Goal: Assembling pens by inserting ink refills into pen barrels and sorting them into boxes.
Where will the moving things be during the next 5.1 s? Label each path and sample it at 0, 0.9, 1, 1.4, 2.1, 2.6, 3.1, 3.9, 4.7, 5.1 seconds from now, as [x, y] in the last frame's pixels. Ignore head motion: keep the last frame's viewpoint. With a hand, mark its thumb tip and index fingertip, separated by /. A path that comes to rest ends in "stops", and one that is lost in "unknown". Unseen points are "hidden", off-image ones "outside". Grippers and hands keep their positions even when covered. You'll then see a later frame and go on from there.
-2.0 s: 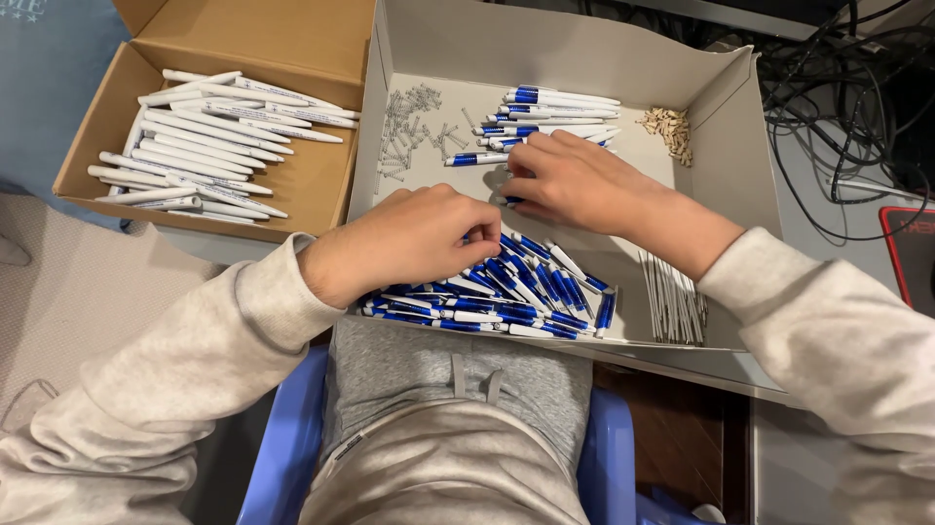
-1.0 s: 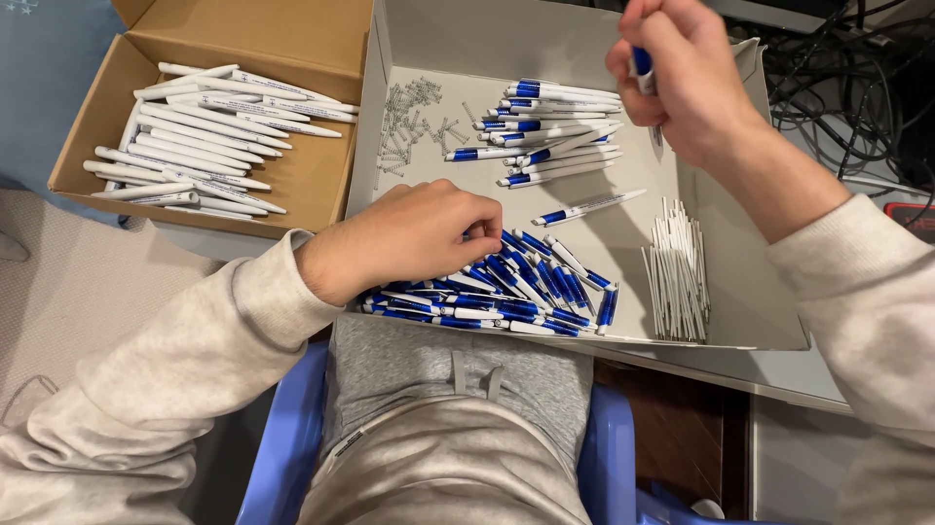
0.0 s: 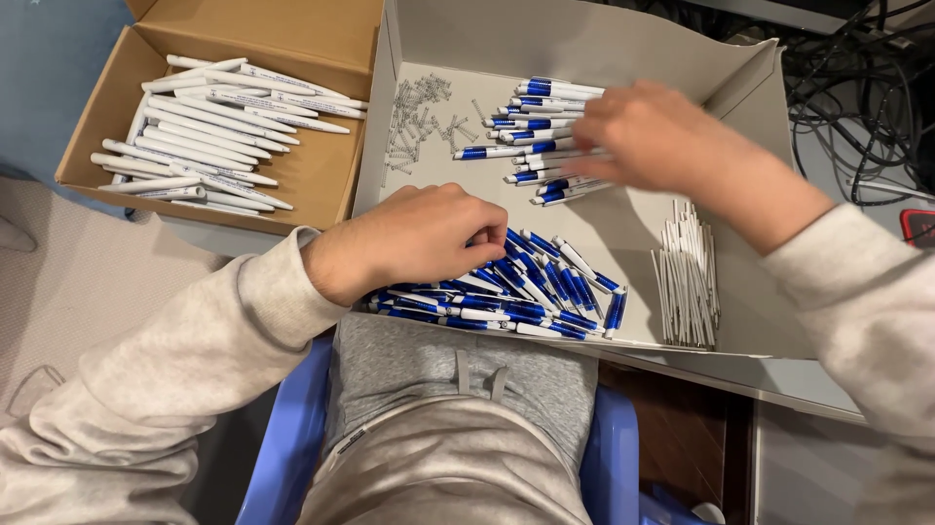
thin white ink refill: hidden [655, 297] [655, 298] [652, 294] [660, 122] [646, 127] [650, 122] [632, 110] [655, 100] [634, 167]
small metal spring: hidden hidden hidden hidden hidden hidden hidden hidden [493, 115] [571, 170]
left hand: [498, 248]/[486, 260] [458, 243]/[467, 263] [458, 243]/[465, 263] [447, 258]/[465, 257] [471, 223]/[470, 231] [435, 112]/[458, 133] [446, 124]/[449, 134] [440, 99]/[444, 104] [498, 92]/[504, 95] [577, 171]/[568, 162]
right hand: [569, 167]/[595, 147] [643, 262]/[674, 279] [646, 262]/[673, 279] [642, 257]/[658, 269] [689, 78]/[701, 157] [687, 123]/[673, 133] [660, 103]/[656, 161] [652, 124]/[647, 136] [672, 126]/[636, 93] [590, 177]/[580, 157]

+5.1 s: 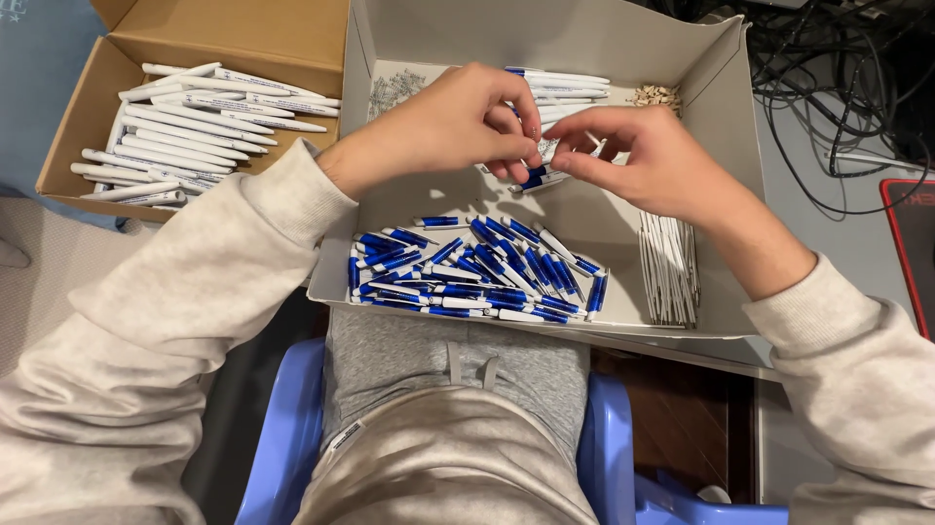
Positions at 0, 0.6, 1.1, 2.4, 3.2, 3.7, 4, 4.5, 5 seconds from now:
thin white ink refill: [599, 149] [596, 149] [574, 107] [579, 102] hidden hidden [577, 76] [584, 88] [584, 95]
small metal spring: [536, 155] [532, 152] [537, 153] [553, 136] [557, 150] [551, 149] [527, 97] [500, 65] [506, 69]
left hand: [541, 155]/[533, 147] [519, 147]/[528, 148] [538, 148]/[539, 148] [549, 133]/[539, 164] [559, 153]/[548, 155] [556, 155]/[557, 151] [527, 103]/[529, 100] [491, 61]/[494, 59] [498, 66]/[498, 65]
right hand: [557, 161]/[547, 142] [561, 158]/[563, 162] [561, 150]/[577, 149] [559, 145]/[568, 139] [563, 144]/[559, 163] [557, 154]/[562, 158] [595, 103]/[569, 115] [618, 98]/[588, 111] [615, 105]/[585, 114]

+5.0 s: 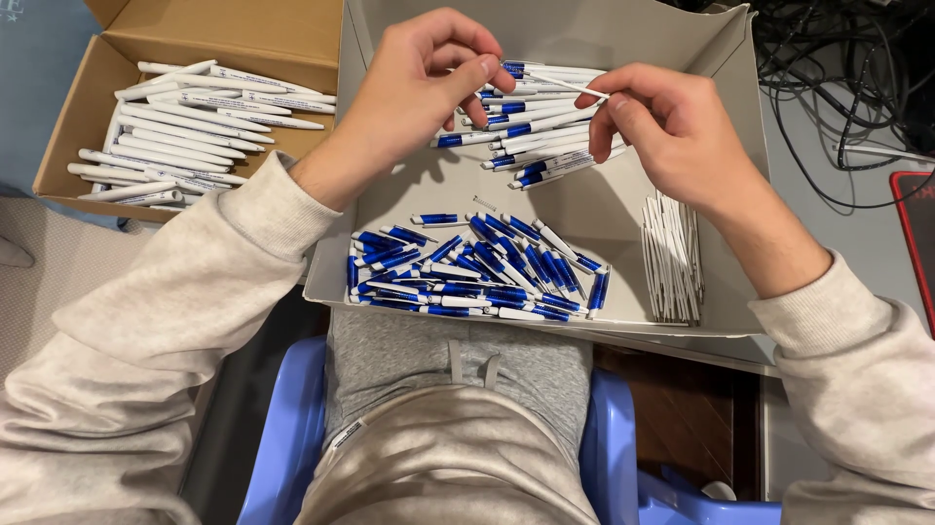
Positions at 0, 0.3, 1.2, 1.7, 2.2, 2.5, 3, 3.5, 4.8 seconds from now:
thin white ink refill: [584, 89] [583, 90] [554, 153] [550, 170] [543, 172] [544, 175] [557, 157] [568, 147] [574, 143]
small metal spring: [504, 64] [506, 66] [529, 159] hidden hidden hidden [518, 143] [537, 135] [556, 119]
left hand: [496, 61]/[496, 60] [497, 64]/[497, 62] [526, 160]/[523, 168] [527, 164]/[502, 174] [527, 174]/[513, 178] [510, 165]/[495, 185] [454, 184]/[467, 152] [434, 204]/[435, 206] [233, 132]/[246, 136]
right hand: [616, 100]/[586, 108] [612, 101]/[580, 109] [581, 147]/[577, 145] [565, 167]/[567, 204] [555, 176]/[558, 205] [551, 180]/[552, 215] [566, 160]/[554, 170] [578, 152]/[569, 151] [578, 151]/[572, 159]

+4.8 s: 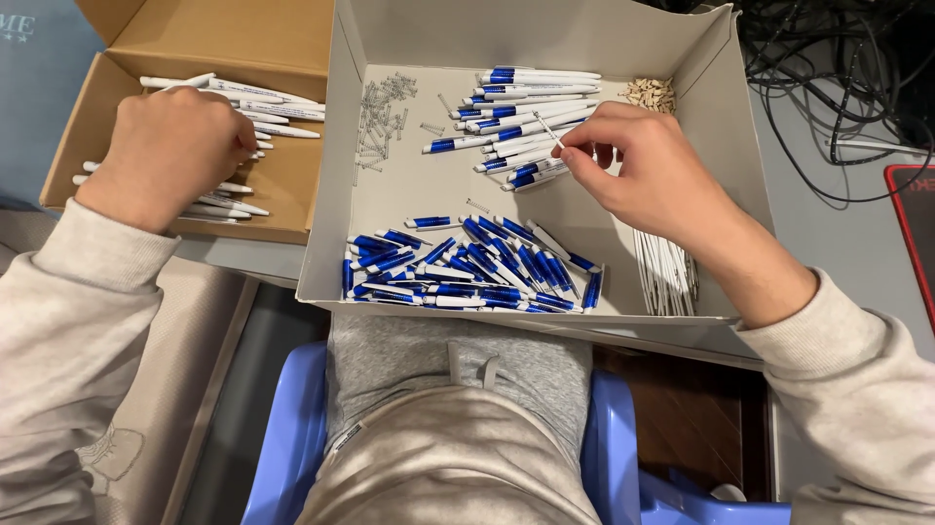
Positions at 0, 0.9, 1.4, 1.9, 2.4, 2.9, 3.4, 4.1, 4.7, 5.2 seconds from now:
thin white ink refill: [561, 144] [565, 139] [566, 138] [581, 119] [606, 113] [581, 136] [576, 157] hidden hidden hidden
small metal spring: [542, 121] [547, 116] [548, 115] [562, 98] [577, 101] hidden hidden hidden hidden hidden
white pen barrel: hidden [168, 112] [263, 136] [459, 58] [470, 139] [474, 134] [488, 153] [510, 182] [491, 162] [474, 163]
white pen barrel: hidden [207, 101] [234, 100] [300, 175] stops
left hand: [231, 143]/[245, 146] [199, 54]/[189, 44] [231, 63]/[228, 58] [437, 34]/[437, 25] [461, 142]/[455, 130] [441, 129]/[473, 125] [465, 150]/[489, 148] [477, 212]/[494, 197] [481, 203]/[514, 122] [462, 200]/[499, 133]
right hand: [565, 151]/[560, 160] [571, 147]/[565, 157] [572, 144]/[565, 156] [584, 128]/[579, 151] [612, 118]/[596, 129] [595, 138]/[577, 144] [576, 163]/[556, 155] [574, 149]/[554, 123] [580, 140]/[557, 128] [675, 78]/[657, 79]

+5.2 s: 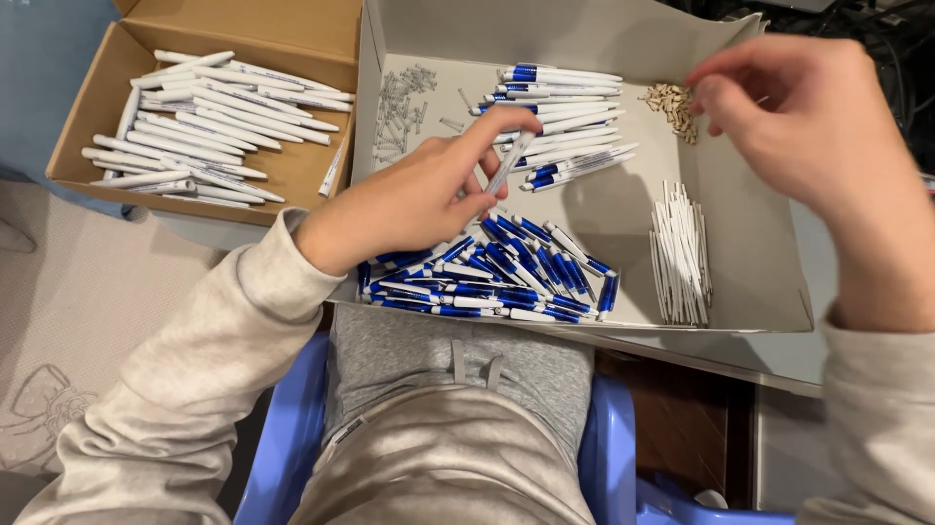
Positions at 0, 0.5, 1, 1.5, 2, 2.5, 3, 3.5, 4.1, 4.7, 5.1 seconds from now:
white pen barrel: [507, 162] [480, 136] [484, 179] [493, 133] [504, 134] [505, 135] [512, 143] [515, 147] [519, 156] [518, 146] [517, 138]
blue pen top with white clip: [452, 217] [452, 217] [450, 218] [479, 166] [525, 161] [525, 160] [528, 172] [533, 177] [536, 184] [547, 177] [582, 137]
small beige plastic piece: hidden hidden hidden hidden [564, 137] [566, 144] [557, 166] [555, 172] hidden hidden hidden
left hand: [491, 199]/[535, 133] [457, 169]/[503, 125] [434, 213]/[484, 190] [479, 179]/[507, 134] [520, 170]/[533, 123] [520, 172]/[531, 125] [517, 187]/[539, 137] [526, 191]/[541, 141] [523, 192]/[544, 152] [535, 184]/[543, 140] [547, 164]/[550, 129]
right hand: [712, 89]/[693, 88] [699, 122]/[703, 130] [698, 118]/[687, 133] [680, 111]/[677, 113] [571, 136]/[577, 126] [569, 151]/[567, 140] [560, 169]/[561, 163] [558, 171]/[547, 167] [557, 192]/[544, 178] [568, 177]/[543, 170] [589, 142]/[583, 131]

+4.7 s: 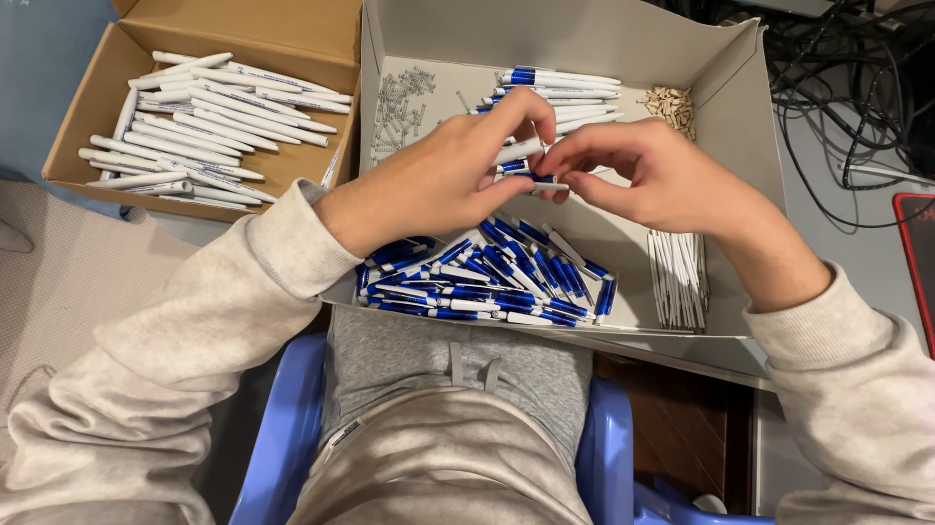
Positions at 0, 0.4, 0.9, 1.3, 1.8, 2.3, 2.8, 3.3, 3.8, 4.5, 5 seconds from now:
white pen barrel: [516, 150] [515, 142] [519, 139] [522, 146] [519, 138] [522, 145] [524, 159] [525, 168] [525, 171] [525, 176] [521, 164]
blue pen top with white clip: [545, 181] [580, 142] [591, 141] [586, 150] [588, 158] [594, 159] [591, 158] [584, 167] [583, 169] [578, 169] [582, 159]
left hand: [533, 188]/[540, 144] [545, 168]/[548, 133] [550, 150]/[541, 138] [547, 152]/[494, 169] [532, 140]/[502, 164] [544, 150]/[504, 171] [515, 172]/[520, 178] [517, 180]/[527, 184] [516, 184]/[550, 171] [527, 185]/[556, 138] [536, 175]/[549, 158]
right hand: [566, 182]/[542, 174] [587, 146]/[581, 135] [591, 153]/[586, 144] [588, 159]/[584, 152] [588, 169]/[580, 157] [588, 172]/[580, 161] [574, 171]/[565, 156] [566, 182]/[554, 162] [567, 184]/[552, 167] [564, 188]/[565, 162] [571, 152]/[575, 162]

